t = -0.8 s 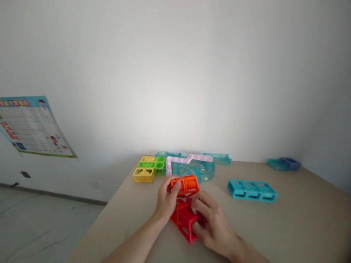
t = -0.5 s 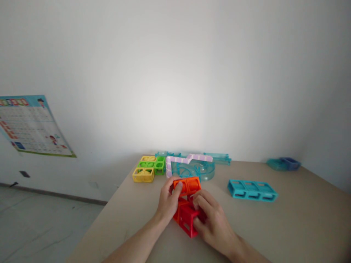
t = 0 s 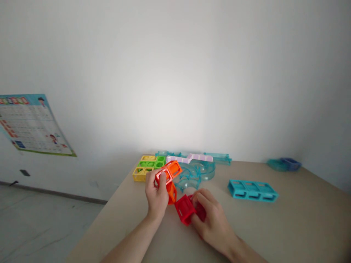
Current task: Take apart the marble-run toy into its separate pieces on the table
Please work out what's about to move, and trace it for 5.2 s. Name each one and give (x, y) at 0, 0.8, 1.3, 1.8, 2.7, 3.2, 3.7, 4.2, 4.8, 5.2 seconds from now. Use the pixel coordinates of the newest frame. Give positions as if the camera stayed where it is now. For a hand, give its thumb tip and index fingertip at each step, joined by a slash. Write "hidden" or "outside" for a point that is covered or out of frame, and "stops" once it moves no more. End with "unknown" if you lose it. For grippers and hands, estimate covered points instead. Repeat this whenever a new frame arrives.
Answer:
orange cube block section: (169, 178) (167, 176) (176, 182) (183, 186) (189, 186) (187, 187) (186, 185) (183, 182) (191, 194) (192, 194)
red cube block section: (188, 209) (186, 215) (189, 214) (194, 218) stops
left hand: (164, 174)/(164, 172) (158, 167)/(159, 168) (170, 171)/(171, 174) (172, 173)/(175, 173) (178, 179)/(174, 168) (174, 177)/(173, 170) (175, 178)/(173, 171) (179, 179)/(173, 172) (186, 191)/(182, 176) (186, 189)/(180, 178)
right hand: (196, 212)/(197, 213) (192, 221)/(188, 216) (186, 216)/(183, 199) (191, 209)/(188, 210) (202, 195)/(206, 183) (203, 193)/(206, 181) (203, 195)/(207, 178) (203, 193)/(208, 177) (206, 192)/(204, 179) (206, 192)/(199, 188)

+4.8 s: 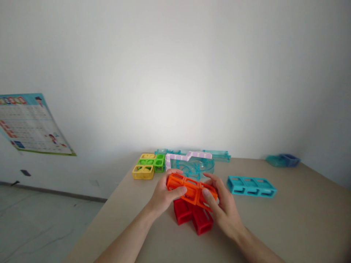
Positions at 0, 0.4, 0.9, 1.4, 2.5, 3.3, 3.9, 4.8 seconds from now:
orange cube block section: (191, 191) (191, 191) (190, 192) (190, 192) (256, 211) (306, 206) stops
turquoise three-cube block section: (252, 186) (252, 186) (252, 186) (252, 186) (252, 186) (268, 186) (265, 184) (276, 183)
left hand: (185, 188)/(181, 174) (185, 186)/(180, 175) (184, 185)/(179, 175) (183, 186)/(179, 175) (197, 212)/(204, 202) (194, 205)/(200, 204) (194, 204)/(199, 205) (184, 188)/(187, 186)
right hand: (205, 189)/(204, 176) (205, 188)/(198, 185) (203, 192)/(194, 184) (203, 192)/(193, 184) (261, 219)/(242, 200) (262, 193)/(255, 178) (265, 190)/(256, 177) (252, 191)/(246, 178)

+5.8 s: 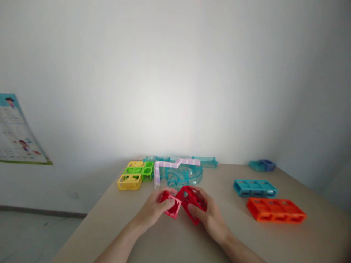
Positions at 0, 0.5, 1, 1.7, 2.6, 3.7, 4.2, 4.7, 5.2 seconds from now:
red cube block section: (186, 203) (188, 200) (190, 200) (187, 198) (183, 200) (194, 191) (185, 194) (186, 198) (189, 214)
left hand: (174, 199)/(176, 192) (164, 182)/(169, 177) (173, 193)/(171, 184) (175, 195)/(175, 194) (167, 186)/(173, 194) (161, 182)/(162, 181) (169, 192)/(171, 188) (175, 196)/(172, 188) (175, 208)/(175, 188)
right hand: (190, 204)/(188, 188) (196, 200)/(188, 188) (197, 195)/(187, 192) (196, 194)/(193, 188) (190, 204)/(191, 193) unknown

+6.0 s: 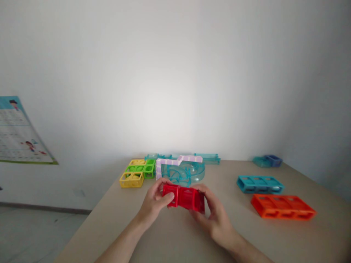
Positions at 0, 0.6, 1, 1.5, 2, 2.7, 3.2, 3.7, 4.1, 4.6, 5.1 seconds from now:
red cube block section: (184, 197) (184, 199) (184, 199) (182, 199) (183, 201) (179, 196) (172, 183) (183, 194) (183, 192) (182, 201) (185, 199)
left hand: (173, 192)/(171, 186) (175, 195)/(176, 191) (177, 195)/(176, 192) (180, 208)/(178, 188) (182, 210)/(177, 191) (174, 191)/(172, 186) (165, 180)/(166, 179) (176, 196)/(172, 178) (179, 202)/(173, 183) (176, 195)/(180, 190) (182, 208)/(182, 189)
right hand: (192, 207)/(192, 191) (195, 209)/(192, 193) (195, 208)/(192, 192) (191, 207)/(192, 188) (190, 204)/(189, 188) (182, 214)/(180, 196) (193, 198)/(191, 183) (199, 192)/(197, 182) (197, 195)/(199, 182) (195, 198)/(195, 182) (194, 195)/(193, 181)

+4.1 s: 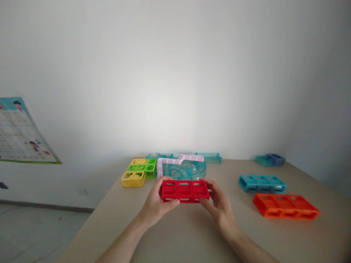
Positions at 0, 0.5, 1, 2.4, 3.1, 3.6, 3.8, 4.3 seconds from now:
red cube block section: (185, 191) (183, 200) (186, 198) (185, 209) (179, 199) (183, 194) stops
left hand: (180, 201)/(174, 182) (178, 194)/(181, 189) (184, 207)/(184, 188) (182, 202)/(184, 193) (175, 185)/(177, 188) (183, 197)/(181, 186) stops
right hand: (199, 195)/(200, 181) (197, 197)/(197, 181) (195, 194)/(194, 180) (190, 201)/(185, 194) (185, 209)/(180, 200) (189, 199)/(183, 198) (189, 197)/(184, 194) (191, 198)/(186, 199)

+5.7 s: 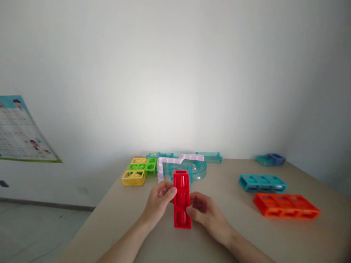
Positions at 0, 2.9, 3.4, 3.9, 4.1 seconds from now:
red cube block section: (182, 199) (174, 196) (174, 195) (171, 188) (169, 185)
left hand: (176, 188)/(174, 194) (169, 181)/(172, 186) (167, 180)/(171, 185) unknown

